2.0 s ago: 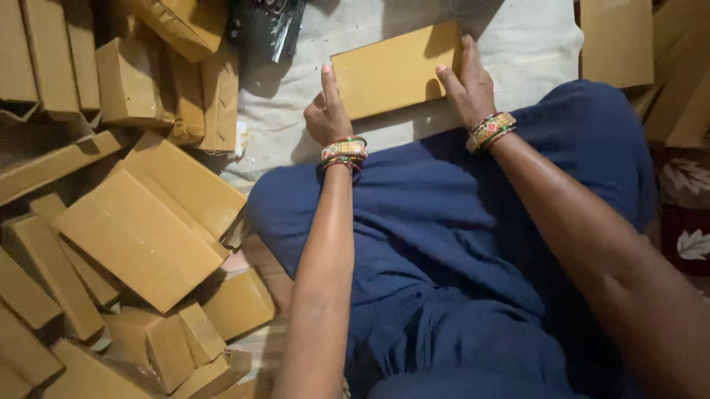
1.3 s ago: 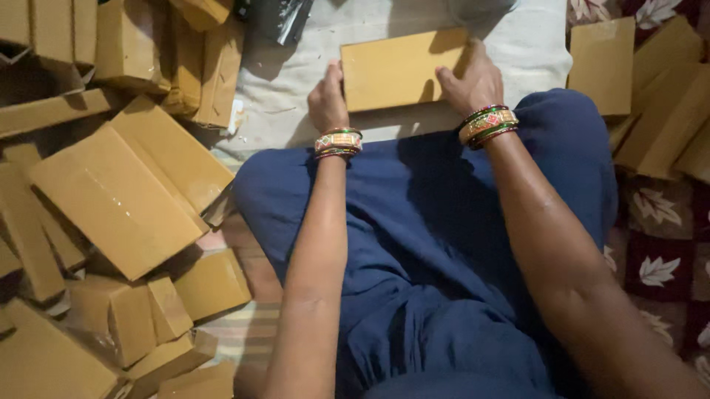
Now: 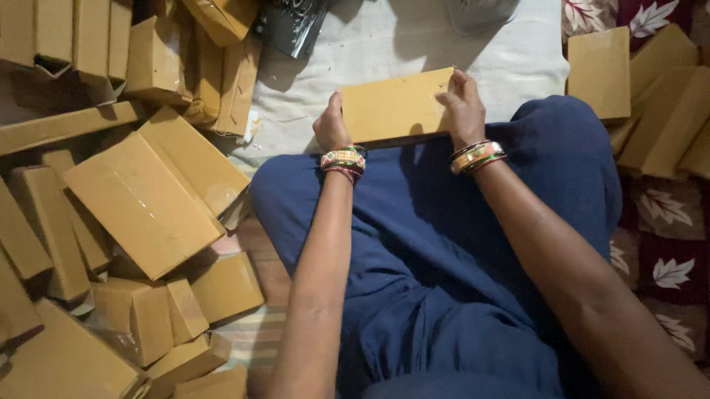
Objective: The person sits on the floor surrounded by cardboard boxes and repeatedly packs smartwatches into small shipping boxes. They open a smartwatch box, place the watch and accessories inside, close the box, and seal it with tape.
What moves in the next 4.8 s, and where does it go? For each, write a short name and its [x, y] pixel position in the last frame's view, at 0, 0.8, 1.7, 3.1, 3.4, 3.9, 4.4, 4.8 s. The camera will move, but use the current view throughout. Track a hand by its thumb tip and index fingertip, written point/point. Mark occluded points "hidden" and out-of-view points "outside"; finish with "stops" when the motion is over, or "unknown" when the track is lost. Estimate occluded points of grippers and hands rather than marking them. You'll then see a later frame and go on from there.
small brown cardboard shipping box: [397, 106] [650, 46] hidden hidden hidden hidden hidden hidden
black smartwatch box lid: hidden hidden hidden [398, 72] [397, 62] [396, 59] [388, 63] [385, 65]
white tray with smartwatch and orange strap: hidden hidden hidden hidden hidden [382, 63] [385, 71] [386, 77]
left hand: [334, 92]/[348, 100] [332, 75]/[344, 77] [319, 71]/[326, 66] [371, 72]/[377, 77] [373, 82]/[377, 79] [382, 66]/[381, 61] [372, 63]/[377, 59] [369, 68]/[367, 61]
right hand: [441, 92]/[456, 65] [668, 48]/[681, 42] [631, 30]/[649, 17] [438, 99]/[459, 66] [405, 127]/[419, 64] [406, 84]/[398, 60] [397, 95]/[392, 64] [399, 98]/[397, 65]

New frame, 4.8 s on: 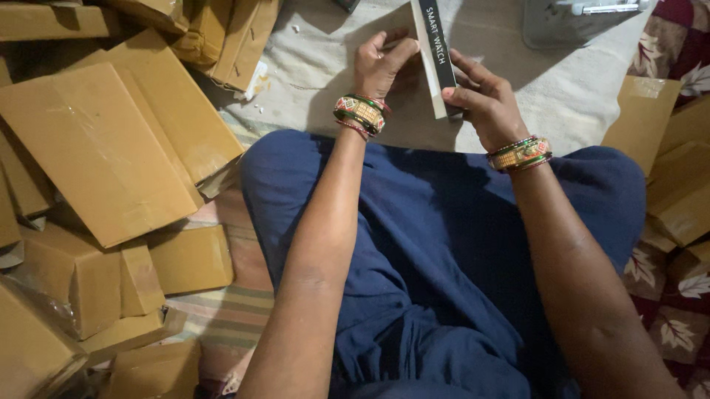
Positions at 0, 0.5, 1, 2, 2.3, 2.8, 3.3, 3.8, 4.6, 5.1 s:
black smartwatch box lid: [440, 50] [471, 46] [489, 49] [502, 51] [503, 50] [471, 41] [440, 54] [428, 58] [427, 51] [430, 63]
white tray with smartwatch and orange strap: [427, 61] [423, 58] [397, 54] [361, 27] [362, 26] [401, 47] [404, 65] [402, 77] hidden hidden
left hand: [413, 45]/[410, 35] [385, 45]/[382, 42] [354, 21]/[352, 11] [317, 15]/outside [316, 14]/[308, 1] [368, 22]/[361, 15] [398, 42]/[391, 40] [376, 16]/[380, 16] [360, 16]/[365, 20] [382, 25]/[382, 37]
right hand: [448, 94]/[450, 54] [480, 75]/[469, 47] [538, 47]/[493, 37] [544, 55]/[492, 40] [543, 57]/[489, 45] [464, 92]/[469, 47] [425, 121]/[450, 60] [427, 130]/[437, 70] [473, 79]/[486, 58] [474, 85]/[477, 78]

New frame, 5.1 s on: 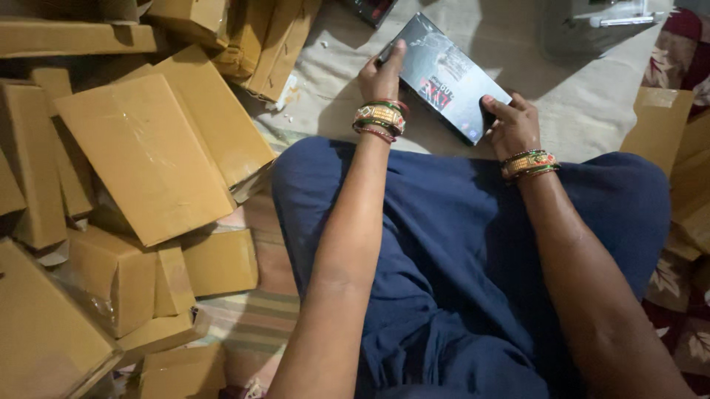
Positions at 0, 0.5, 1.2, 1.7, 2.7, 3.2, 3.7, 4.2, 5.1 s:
small brown cardboard shipping box: [220, 116] [220, 116] [220, 116] [224, 92] [463, 164] [409, 99] [427, 103] [446, 103] [447, 108]
black smartwatch box lid: [446, 78] [450, 75] [420, 89] [420, 89] [420, 89] [474, 81] [506, 88] [691, 82] [609, 105]
left hand: [400, 44]/[398, 55] [402, 52]/[403, 58] [354, 105]/[375, 95] [374, 87]/[396, 83] [495, 176]/[468, 91] [379, 87]/[352, 62] [393, 89]/[404, 84] [450, 109]/[414, 58] [486, 133]/[419, 53]
right hand: [487, 99]/[490, 93] [490, 93]/[500, 88] [250, 149]/[252, 111] [241, 134]/[262, 116] [458, 106]/[469, 83] [471, 136]/[518, 76] [527, 104]/[546, 99] outside [698, 105]/outside

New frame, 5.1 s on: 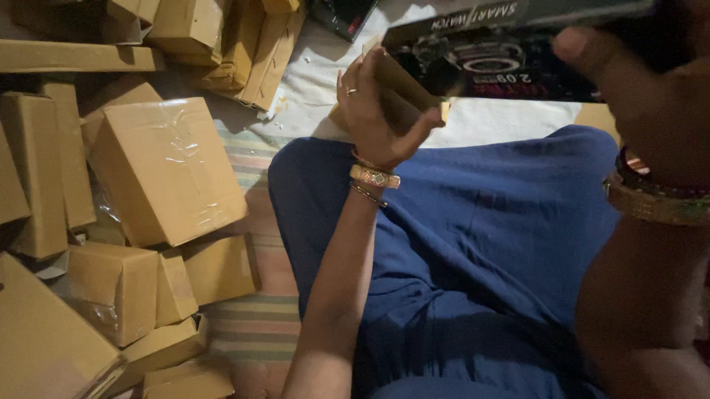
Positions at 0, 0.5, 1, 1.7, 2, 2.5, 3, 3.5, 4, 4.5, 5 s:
small brown cardboard shipping box: [406, 89] [404, 103] [398, 99] [373, 82] [405, 77] [453, 62] [447, 76] [442, 73] [444, 75] [446, 78] [441, 81]
black smartwatch box lid: [521, 50] [495, 53] [463, 63] [360, 77] [387, 78] [449, 62] hidden hidden hidden hidden hidden
left hand: [442, 112]/[377, 48] [450, 106]/[371, 57] [445, 116]/[360, 40] [384, 80]/[318, 45] [407, 81]/[364, 53] [405, 69]/[404, 51] [411, 65]/[415, 47] [420, 74]/[417, 48] [433, 84]/[426, 63] [462, 93]/[449, 70] [451, 84]/[441, 69]
right hand: [585, 51]/[607, 34] [546, 49]/[569, 28] [485, 47]/[510, 17] [418, 87]/[423, 61] [434, 60]/[427, 47] [498, 44]/[490, 19] [492, 63]/[480, 39] [483, 59]/[475, 43] [470, 76]/[470, 58] [465, 81]/[468, 73] [474, 85]/[482, 59]

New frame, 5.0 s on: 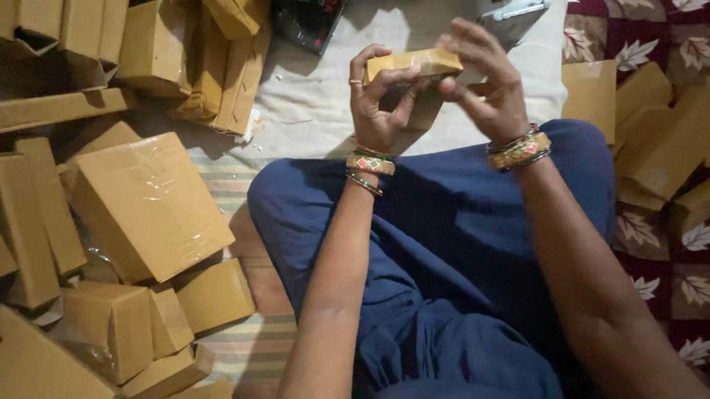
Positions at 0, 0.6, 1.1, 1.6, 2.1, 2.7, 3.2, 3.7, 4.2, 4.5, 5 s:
left hand: [427, 85]/[415, 71] [432, 88]/[417, 73] [427, 85]/[413, 70] [407, 94]/[412, 68] [409, 92]/[409, 70] [409, 84]/[407, 58] [417, 75]/[409, 61] [391, 67]/[383, 47] [409, 73]/[402, 60] [408, 78]/[394, 56] [378, 88]/[370, 97]
right hand: [453, 82]/[459, 54] [530, 5]/[548, 3] [551, 15]/[551, 29] [527, 36]/[529, 36] [556, 52]/[550, 55] [447, 69]/[444, 69] [422, 73]/[469, 9] [439, 72]/[458, 76] [420, 84]/[416, 68] [431, 78]/[429, 66] [477, 101]/[483, 90]

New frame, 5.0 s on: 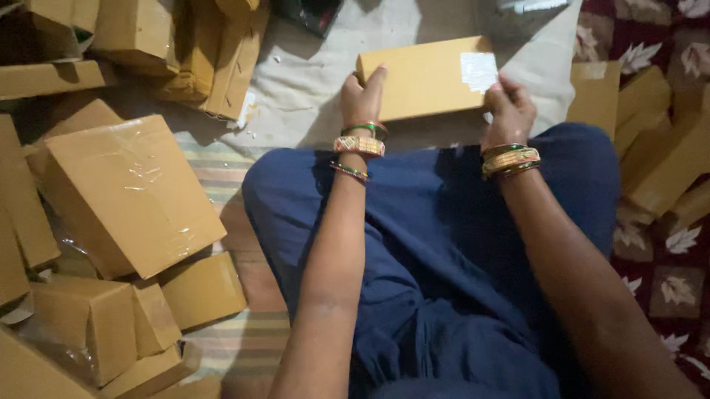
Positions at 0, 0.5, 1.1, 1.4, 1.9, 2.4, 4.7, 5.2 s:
small brown cardboard shipping box: [427, 79] [417, 79] [423, 77] [423, 79] [435, 45] [433, 49] hidden hidden
left hand: [387, 67]/[376, 76] [362, 70]/[348, 61] [371, 66]/[354, 60] [358, 60]/[346, 64] [320, 65]/[330, 60] [365, 42]/[372, 43] [355, 68]/[358, 65] [343, 49]/[347, 46]
right hand: [490, 86]/[497, 74] [471, 86]/[490, 52] [467, 88]/[495, 54] [465, 86]/[502, 46] [531, 48]/[524, 45] [485, 61]/[498, 50] [686, 131]/outside outside

